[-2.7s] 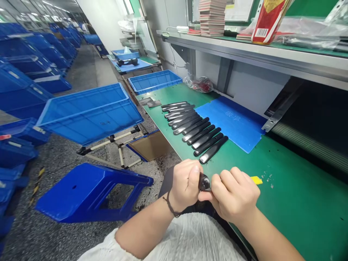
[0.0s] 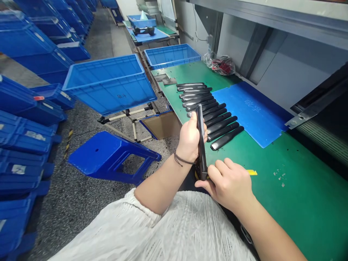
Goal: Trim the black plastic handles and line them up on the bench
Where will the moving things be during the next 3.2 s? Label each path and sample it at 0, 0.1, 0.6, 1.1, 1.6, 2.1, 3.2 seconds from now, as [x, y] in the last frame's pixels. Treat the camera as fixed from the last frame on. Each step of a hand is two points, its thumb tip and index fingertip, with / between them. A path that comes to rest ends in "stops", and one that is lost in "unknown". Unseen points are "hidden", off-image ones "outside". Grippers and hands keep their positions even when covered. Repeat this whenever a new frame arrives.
black plastic handle: [201, 142] [200, 141] [190, 138] [191, 139] [211, 147] [205, 150] [206, 151]
yellow utility knife: [233, 173] [234, 173] [241, 173] [225, 170] [241, 178] [248, 178] [253, 174]
left hand: [194, 105]/[203, 124] [191, 107]/[200, 124] [176, 114]/[185, 122] [175, 113]/[184, 124] [221, 158]/[221, 159] [219, 158]/[210, 161] [215, 152]/[212, 158]
right hand: [197, 180]/[216, 180] [197, 178]/[216, 180] [218, 172]/[216, 165] [208, 173]/[211, 162] [224, 176]/[228, 175] [212, 199]/[223, 177] [218, 179]/[232, 179]

